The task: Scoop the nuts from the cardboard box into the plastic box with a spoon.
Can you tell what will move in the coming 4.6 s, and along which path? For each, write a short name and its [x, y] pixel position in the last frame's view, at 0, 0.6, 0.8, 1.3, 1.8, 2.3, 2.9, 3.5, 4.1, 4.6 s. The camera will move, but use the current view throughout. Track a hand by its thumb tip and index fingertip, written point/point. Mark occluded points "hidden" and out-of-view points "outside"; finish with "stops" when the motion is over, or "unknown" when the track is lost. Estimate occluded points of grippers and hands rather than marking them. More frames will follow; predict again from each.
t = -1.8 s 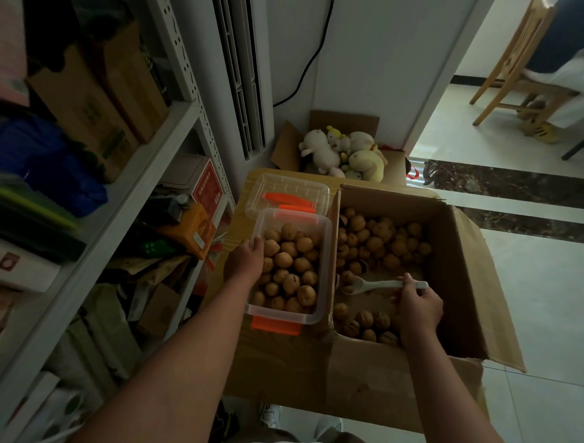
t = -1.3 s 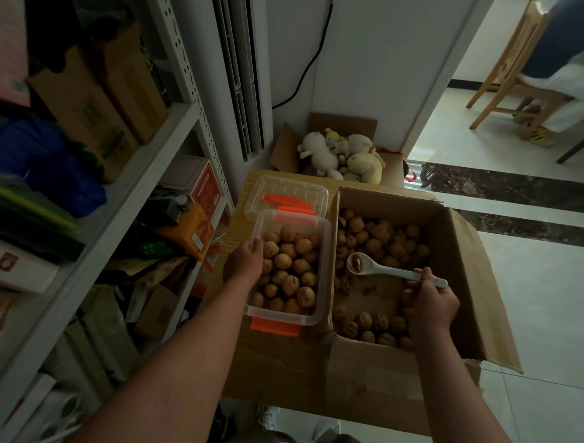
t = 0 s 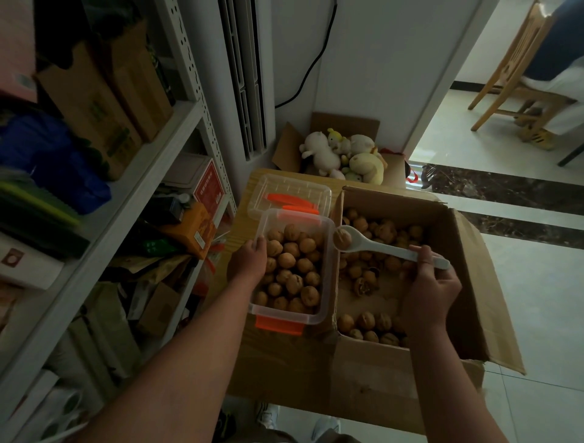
white plastic spoon: [381, 248] [388, 245] [379, 292] [375, 306] [385, 261] [335, 246] [370, 309] [387, 286] [349, 241] [388, 295]
walnut: [346, 322] [346, 322] [346, 322] [343, 319] [344, 265] hidden hidden hidden hidden hidden
walnut: hidden hidden hidden hidden [351, 328] [351, 328] [349, 310] [348, 296] hidden hidden
right hand: [424, 249]/[412, 248] [422, 250]/[413, 248] [398, 278]/[392, 279] [405, 282]/[397, 289] [435, 243]/[419, 249] [362, 250]/[352, 248] [382, 288]/[380, 297] [430, 259]/[417, 267] [370, 245]/[362, 242] [400, 284]/[395, 282]

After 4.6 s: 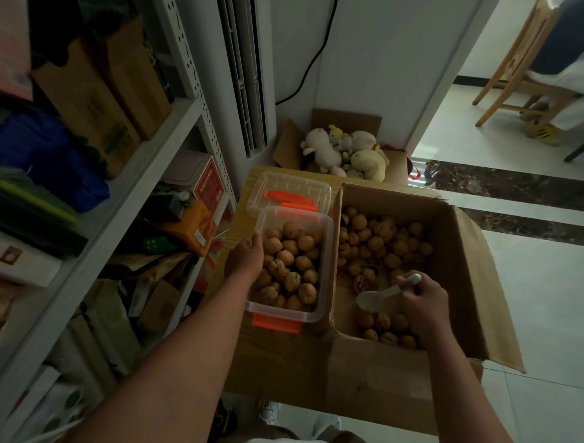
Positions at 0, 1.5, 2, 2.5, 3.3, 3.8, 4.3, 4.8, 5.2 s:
white plastic spoon: [386, 293] [337, 257] [390, 284] [384, 311] [386, 264] [362, 234] [407, 301] [382, 315] [393, 284]
walnut: [365, 320] [296, 268] hidden hidden hidden hidden hidden hidden hidden
walnut: hidden [370, 335] [370, 335] [362, 313] [347, 274] hidden hidden hidden hidden
walnut: hidden hidden hidden hidden hidden hidden hidden [352, 327] [352, 290]
right hand: [399, 282]/[393, 279] [372, 244]/[363, 248] [409, 271]/[404, 271] [386, 292]/[384, 295] [432, 246]/[417, 251] [390, 243]/[381, 237] [424, 287]/[418, 286] [403, 292]/[398, 297] [437, 267]/[422, 271]

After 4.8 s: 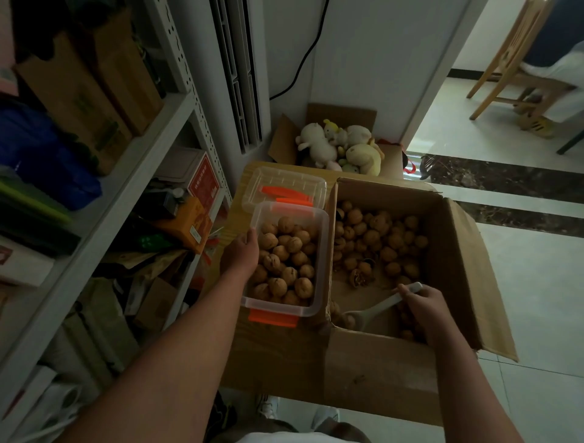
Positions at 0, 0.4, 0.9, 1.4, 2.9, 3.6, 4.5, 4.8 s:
white plastic spoon: [378, 308] [389, 277] [314, 232] [332, 232] [384, 289] [384, 255] [322, 236] [308, 247]
walnut: [349, 321] [348, 283] [293, 228] hidden hidden hidden hidden hidden
walnut: hidden hidden hidden hidden [354, 289] [346, 252] hidden hidden
right hand: [398, 285]/[394, 290] [432, 259]/[417, 264] [329, 247]/[325, 232] [355, 252]/[341, 238] [414, 280]/[407, 284] [425, 249]/[414, 249] [337, 255]/[327, 243] [329, 263]/[314, 252]

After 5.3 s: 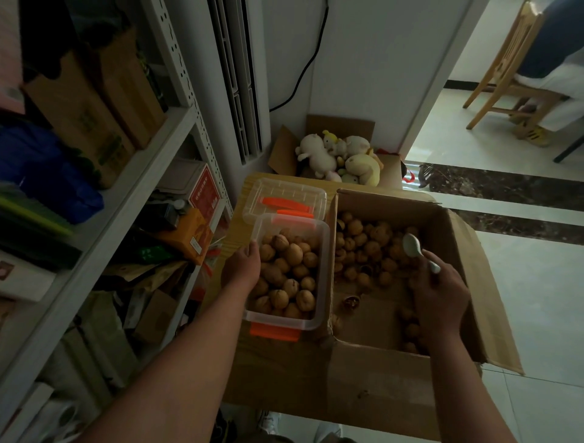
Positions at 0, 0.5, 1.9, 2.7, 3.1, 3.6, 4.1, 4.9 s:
white plastic spoon: [419, 252] [405, 284] [323, 245] [315, 262] [314, 248] [304, 264] [411, 263] [393, 254]
right hand: [422, 262]/[424, 252] [424, 281]/[420, 279] [334, 270]/[323, 253] [338, 272]/[321, 268] [330, 269]/[317, 253] [331, 282]/[309, 270] [418, 271]/[418, 262] [390, 271]/[385, 258]

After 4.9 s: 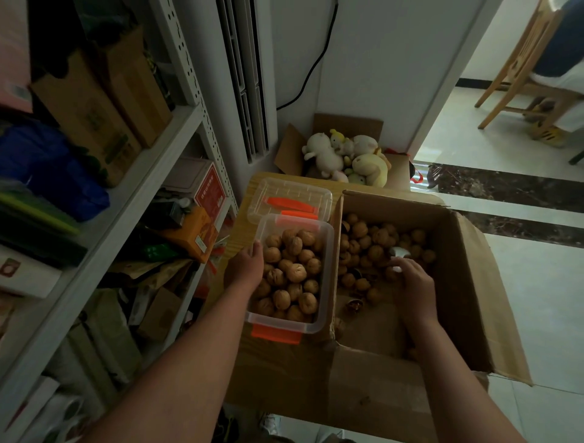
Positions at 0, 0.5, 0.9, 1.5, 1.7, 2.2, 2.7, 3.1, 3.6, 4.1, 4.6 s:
white plastic spoon: [399, 258] [429, 266] [418, 288] [415, 312] [413, 325] [398, 293] [322, 226] [322, 230] [393, 287] [375, 318] [384, 278]
walnut: hidden hidden hidden hidden hidden [361, 303] [294, 222] hidden hidden hidden hidden
walnut: hidden hidden hidden hidden hidden hidden hidden hidden [345, 339] [348, 337] [345, 292]
right hand: [395, 276]/[390, 262] [438, 281]/[433, 263] [446, 279]/[444, 284] [421, 300]/[417, 296] [429, 310]/[422, 303] [442, 276]/[430, 278] [336, 244]/[334, 229] [331, 254]/[329, 236] [421, 274]/[412, 271] [397, 300]/[388, 300] [431, 258]/[416, 260]

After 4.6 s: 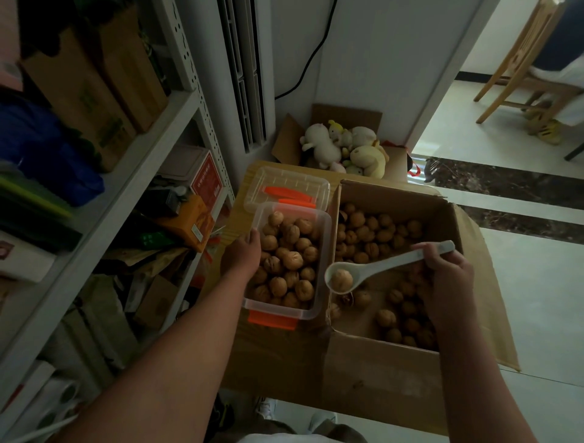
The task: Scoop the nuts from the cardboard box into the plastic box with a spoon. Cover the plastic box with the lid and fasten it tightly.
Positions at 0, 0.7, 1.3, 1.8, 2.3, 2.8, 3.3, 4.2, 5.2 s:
white plastic spoon: [381, 266] [343, 240] [399, 258] [405, 252] [398, 296] [376, 294] [377, 294] [388, 288] [388, 288]
clear plastic box with orange latches: [287, 261] [288, 261] [286, 261] [287, 260] [286, 261] [286, 260] [287, 260] [265, 265] [264, 268]
walnut: [341, 279] [253, 290] [253, 290] hidden hidden hidden hidden hidden hidden
left hand: [255, 227]/[253, 239] [250, 224]/[250, 238] [261, 226]/[251, 235] [259, 228]/[249, 235] [261, 229]/[251, 240] [255, 230]/[250, 240] [255, 230]/[249, 241] [229, 236]/[229, 238] [249, 181]/[253, 190]
right hand: [427, 246]/[412, 248] [372, 242]/[365, 233] [440, 250]/[430, 246] [451, 252]/[437, 247] [416, 296]/[409, 288] [372, 319]/[368, 299] [378, 302]/[369, 282] [293, 260]/[293, 248] [306, 183]/[311, 189]

